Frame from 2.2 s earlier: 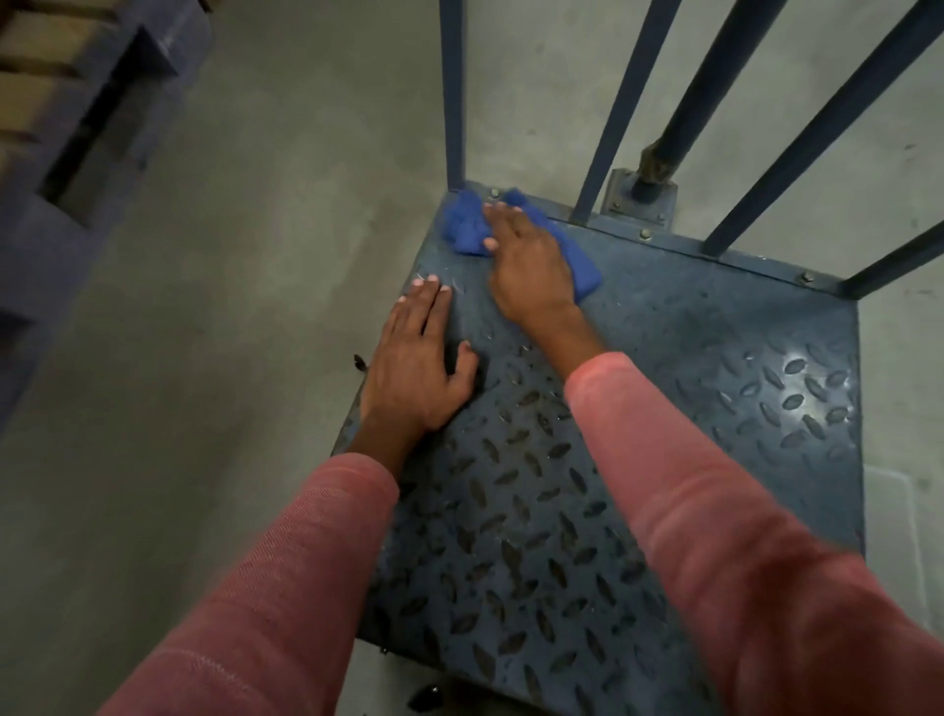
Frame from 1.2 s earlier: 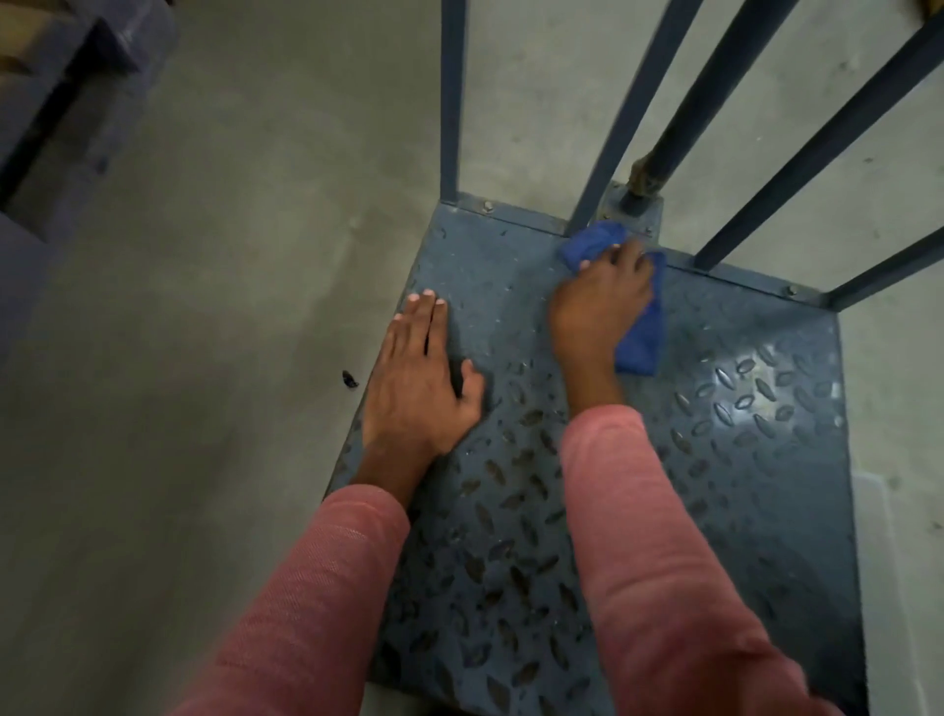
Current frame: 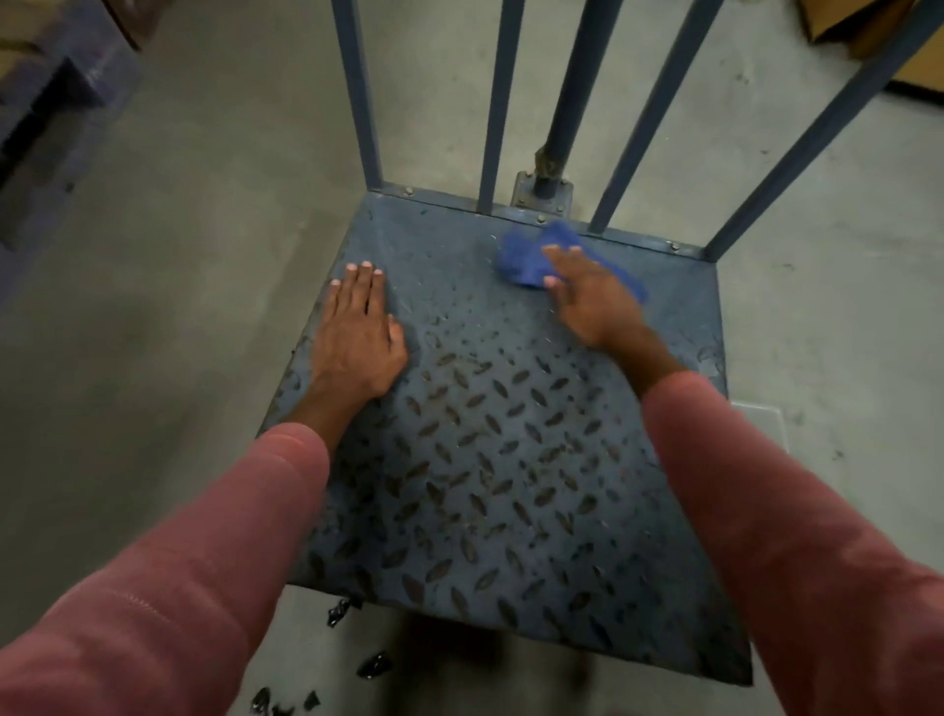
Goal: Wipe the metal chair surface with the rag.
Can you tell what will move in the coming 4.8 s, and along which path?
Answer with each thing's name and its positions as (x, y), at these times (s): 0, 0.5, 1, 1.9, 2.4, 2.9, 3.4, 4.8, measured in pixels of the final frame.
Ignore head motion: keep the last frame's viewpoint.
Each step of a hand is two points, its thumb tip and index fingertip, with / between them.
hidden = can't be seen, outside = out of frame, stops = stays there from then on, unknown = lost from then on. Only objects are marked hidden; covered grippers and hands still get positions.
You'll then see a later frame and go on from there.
blue rag: (558, 263) (527, 259) (613, 322) (676, 424) (692, 259) (692, 361) (685, 281) (745, 571)
left hand: (392, 318)/(369, 274) (500, 331)/(472, 279) (503, 331)/(473, 277) (594, 374)/(577, 321) (635, 347)/(621, 300) (637, 357)/(624, 308) (639, 360)/(627, 309) (666, 519)/(659, 447)
right hand: (550, 282)/(553, 252) (500, 275)/(499, 238) (589, 335)/(597, 304) (655, 433)/(675, 400) (701, 284)/(724, 265) (708, 389)/(737, 358) (699, 309)/(713, 289) (760, 588)/(736, 577)

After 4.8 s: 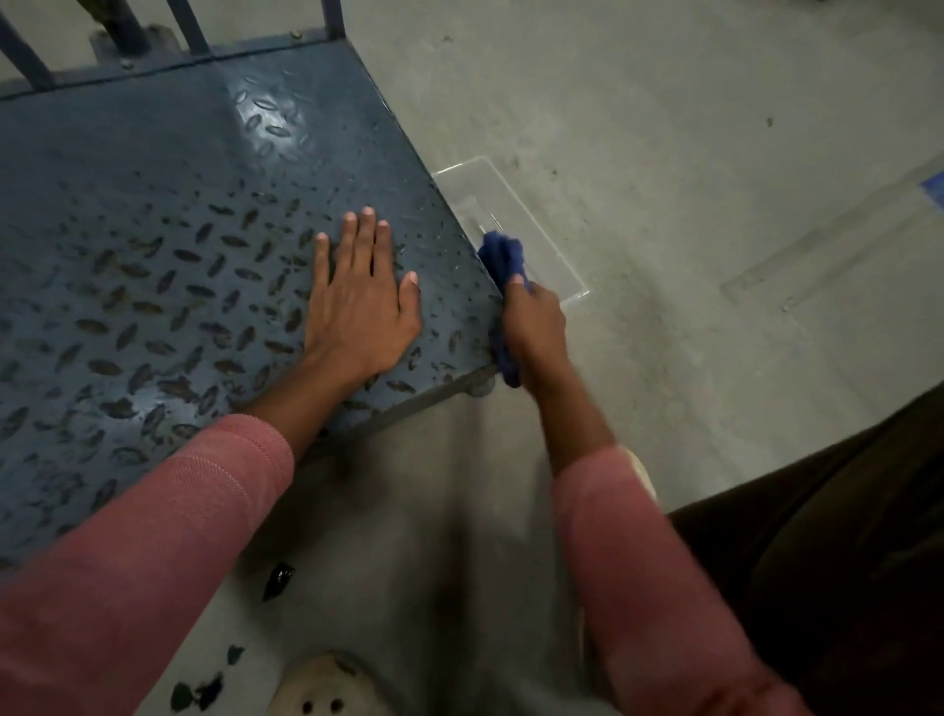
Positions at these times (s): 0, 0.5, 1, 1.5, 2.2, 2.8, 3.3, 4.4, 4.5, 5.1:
blue rag: (503, 281) (494, 269) (493, 343) (450, 388) (439, 376) (430, 323) (276, 390) (47, 473) (13, 497) outside
left hand: (409, 272)/(374, 220) (411, 271)/(373, 220) (411, 272)/(375, 221) (411, 275)/(376, 225) (412, 278)/(378, 228) (235, 418)/(194, 348) (91, 503)/outside (113, 473)/(39, 423) (55, 501)/outside outside
right hand: (513, 282)/(505, 293) (507, 291)/(503, 291) (500, 379)/(524, 341) (452, 421)/(470, 377) (434, 410)/(456, 365) (407, 345)/(417, 306) (214, 430)/(230, 364) (170, 398)/(159, 341) stops

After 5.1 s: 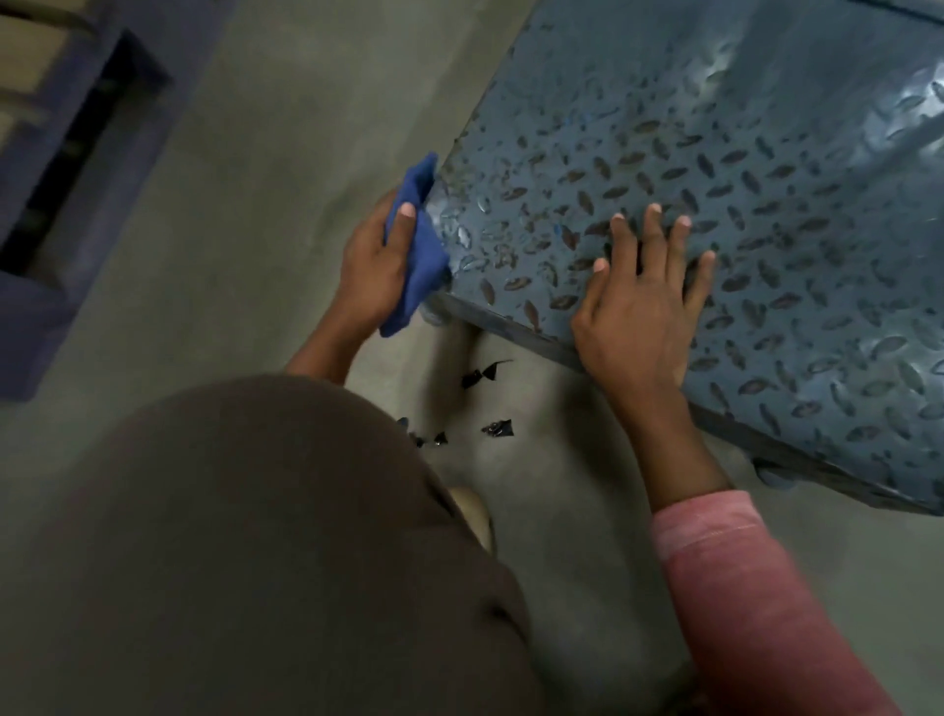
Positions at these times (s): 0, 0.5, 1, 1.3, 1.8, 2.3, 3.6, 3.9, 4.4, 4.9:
blue rag: (417, 248) (405, 287) (423, 266) (421, 270) (421, 217) (452, 253) (436, 262) (491, 175) (471, 133) (481, 131)
left hand: (418, 205)/(421, 194) (395, 270)/(410, 273) (399, 215)/(424, 207) (401, 255)/(405, 227) (415, 186)/(429, 179) (508, 302)/(523, 223) (429, 196)/(424, 151) (501, 113)/(513, 71) (554, 150)/(521, 90) (544, 173)/(517, 107)
right hand: (611, 261)/(636, 218) (547, 239)/(590, 192) (528, 237)/(584, 200) (530, 239)/(584, 204) (527, 243)/(582, 208) (559, 244)/(586, 204) (556, 246)/(587, 211) (555, 249)/(586, 214) (555, 252)/(585, 215) (586, 213)/(590, 189)

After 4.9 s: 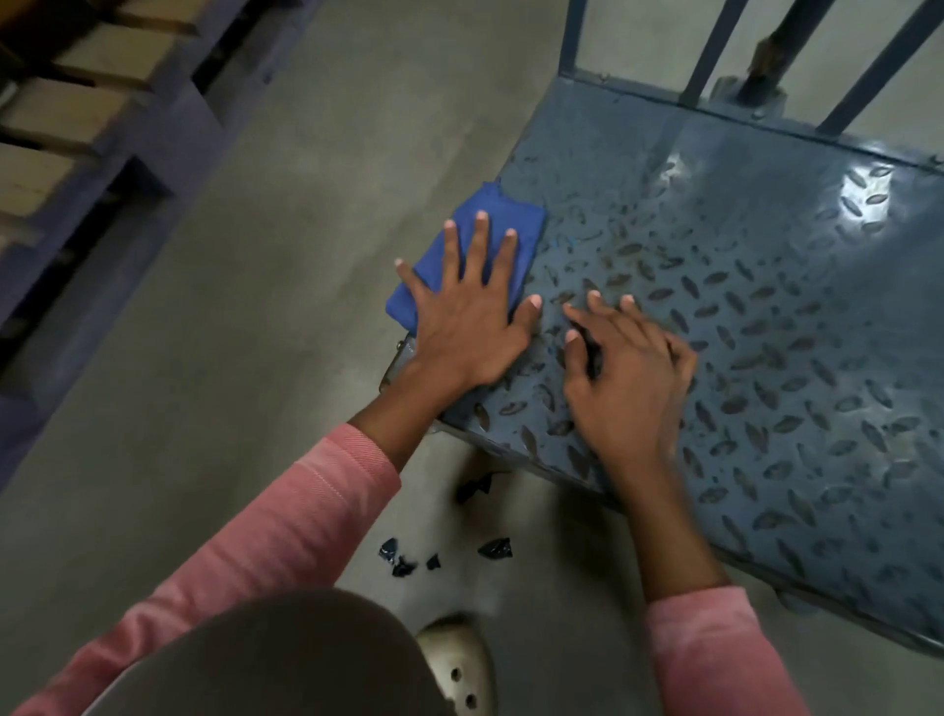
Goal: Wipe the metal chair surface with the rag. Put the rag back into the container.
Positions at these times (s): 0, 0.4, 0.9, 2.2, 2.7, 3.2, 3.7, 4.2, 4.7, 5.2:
blue rag: (472, 254) (520, 165) (548, 127) (470, 261) (829, 311) outside outside outside outside outside
left hand: (535, 293)/(506, 231) (557, 200)/(549, 151) (541, 168)/(544, 146) (502, 225)/(500, 210) (846, 240)/(825, 232) outside outside outside outside (923, 530)/(940, 489)
right hand: (579, 335)/(581, 309) (579, 341)/(580, 315) (579, 339)/(584, 310) (522, 287)/(542, 284) (817, 350)/(845, 298) outside outside outside outside outside

